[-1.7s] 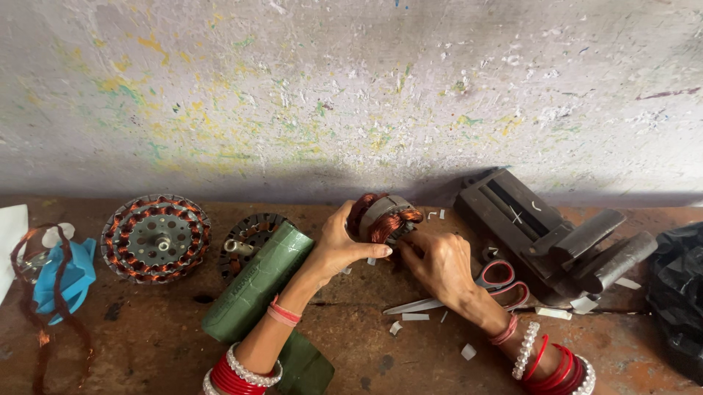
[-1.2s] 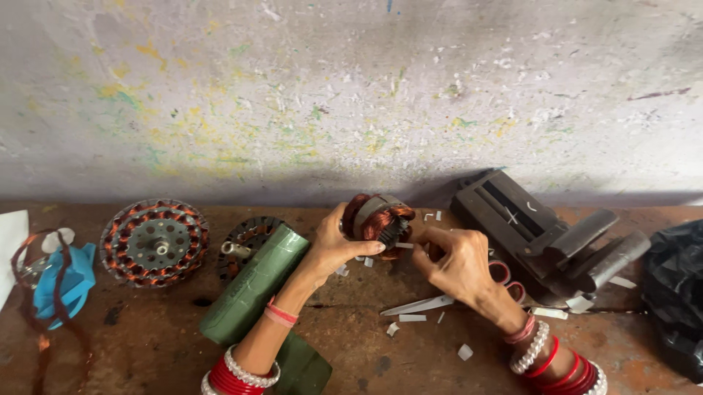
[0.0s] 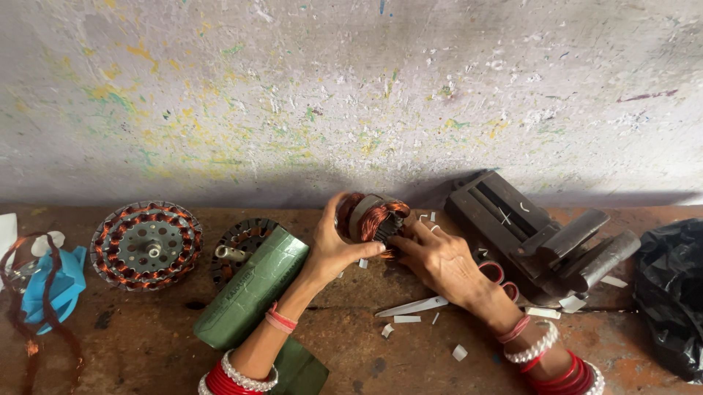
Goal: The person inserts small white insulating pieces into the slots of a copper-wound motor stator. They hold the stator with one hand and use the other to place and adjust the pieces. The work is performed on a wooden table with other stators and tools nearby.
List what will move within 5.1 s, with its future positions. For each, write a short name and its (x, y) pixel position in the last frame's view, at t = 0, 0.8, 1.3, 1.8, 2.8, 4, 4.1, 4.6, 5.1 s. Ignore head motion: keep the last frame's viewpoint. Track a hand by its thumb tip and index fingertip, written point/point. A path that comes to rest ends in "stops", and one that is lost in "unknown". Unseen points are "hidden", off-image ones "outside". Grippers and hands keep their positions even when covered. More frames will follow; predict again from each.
red-handled scissors: (461, 298) (461, 298) (461, 298) (461, 298) (461, 298) (461, 298) (456, 296) (453, 290) (455, 278)
left hand: (381, 249)/(351, 194) (367, 237)/(356, 197) (368, 244)/(355, 202) (371, 246)/(361, 207) (369, 259)/(353, 207) (375, 263)/(363, 203) (376, 263)/(362, 204) (378, 266)/(364, 208) (379, 263)/(368, 214)
right hand: (408, 259)/(395, 238) (388, 274)/(377, 248) (397, 269)/(386, 249) (398, 273)/(382, 248) (398, 272)/(383, 252) (412, 334)/(419, 295) (407, 327)/(412, 297) (401, 298)/(407, 291) (407, 275)/(404, 266)

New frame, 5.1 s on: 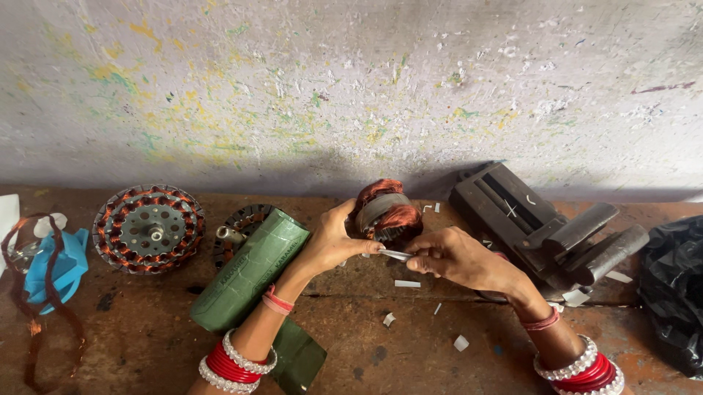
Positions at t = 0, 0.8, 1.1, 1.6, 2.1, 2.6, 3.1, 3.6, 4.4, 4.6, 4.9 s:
red-handled scissors: (461, 270) (470, 261) (475, 264) (470, 265) (471, 266) (469, 265) (468, 265) (468, 267) (471, 266) stops
left hand: (383, 253)/(372, 204) (379, 252)/(370, 204) (380, 254)/(372, 202) (385, 254)/(377, 198) (385, 254)/(378, 202) (379, 249)/(374, 204) (378, 247)/(373, 207) (383, 245)/(376, 198) (380, 253)/(372, 218) stops
right hand: (412, 266)/(409, 257) (418, 246)/(422, 253) (416, 246)/(422, 246) (408, 250)/(418, 238) (409, 249)/(414, 238) (409, 246)/(415, 237) (408, 244)/(417, 240) (408, 249)/(412, 241) (409, 253)/(407, 246) (411, 244)/(412, 237) (416, 249)/(412, 238)

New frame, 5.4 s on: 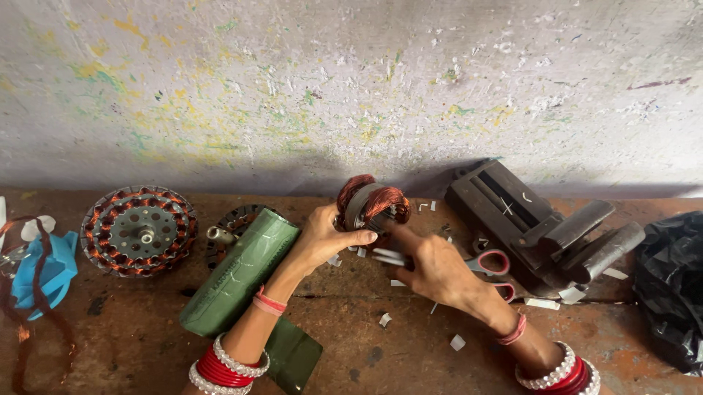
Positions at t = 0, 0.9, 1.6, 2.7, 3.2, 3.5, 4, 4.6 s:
red-handled scissors: (457, 269) (456, 256) (468, 267) stops
right hand: (398, 270)/(386, 218) (402, 237)/(403, 233) (408, 243)/(407, 237) (404, 233)/(408, 229) (404, 245)/(404, 236) (402, 244)/(404, 237) (402, 243)/(404, 237) (404, 249)/(407, 241)

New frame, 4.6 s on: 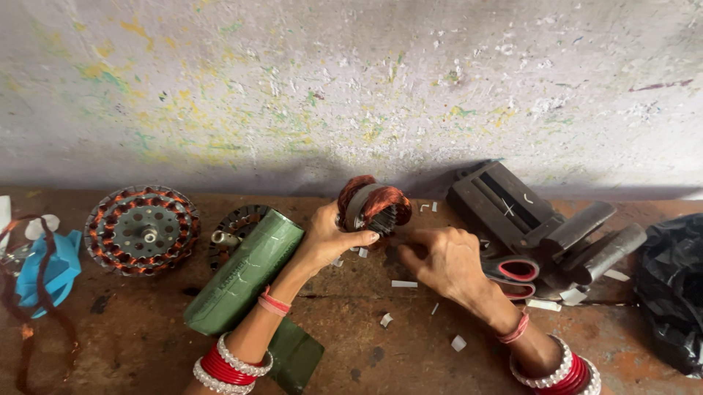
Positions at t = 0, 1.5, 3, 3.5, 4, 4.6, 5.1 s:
red-handled scissors: (472, 268) (460, 281) stops
left hand: (375, 238)/(371, 208) (376, 238)/(371, 208) (378, 236)/(373, 201) (377, 237)/(372, 203) (379, 235)/(374, 198) (382, 240)/(372, 189) (379, 243)/(369, 191)
right hand: (405, 249)/(408, 241) (413, 235)/(416, 234) (411, 247)/(399, 232) (408, 246)/(401, 232) (410, 250)/(399, 236) (404, 303)/(409, 275) (414, 261)/(405, 259)

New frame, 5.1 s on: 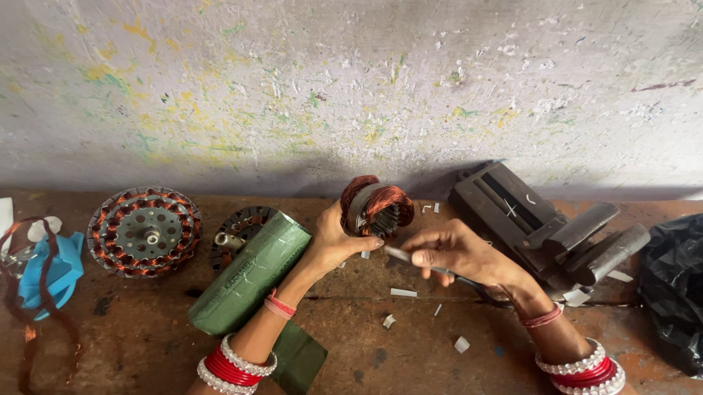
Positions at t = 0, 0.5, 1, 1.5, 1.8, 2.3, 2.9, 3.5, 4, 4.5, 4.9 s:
red-handled scissors: (461, 276) (482, 265) (479, 266) (478, 265) (478, 265) (477, 263) (479, 261) (478, 261) (473, 266) (466, 281) (466, 281)
right hand: (417, 261)/(409, 259) (419, 241)/(429, 236) (417, 243)/(427, 237) (411, 240)/(423, 236) (411, 238)/(420, 235) (411, 237)/(421, 237) (414, 237)/(422, 236) (412, 237)/(418, 233) (413, 250)/(409, 241) (405, 236)/(402, 226) (396, 232)/(403, 232)

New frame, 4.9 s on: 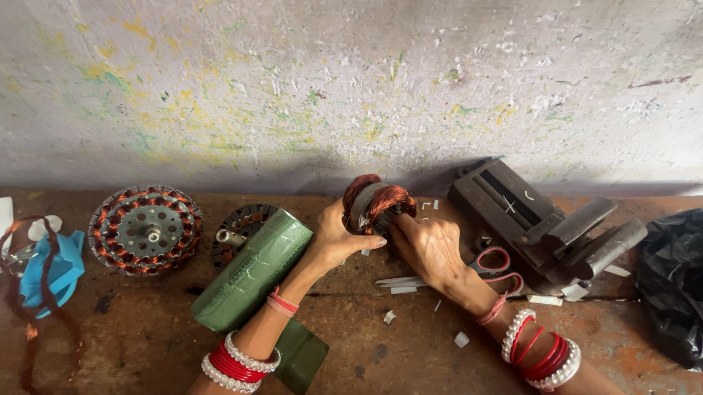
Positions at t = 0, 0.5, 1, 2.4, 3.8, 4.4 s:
small white insulating strip: hidden (402, 227) (406, 247) hidden hidden hidden
right hand: (394, 229)/(401, 228) (415, 228)/(415, 227) (433, 228)/(430, 221) (411, 248)/(399, 233) (402, 253)/(393, 233) (408, 247)/(395, 238)

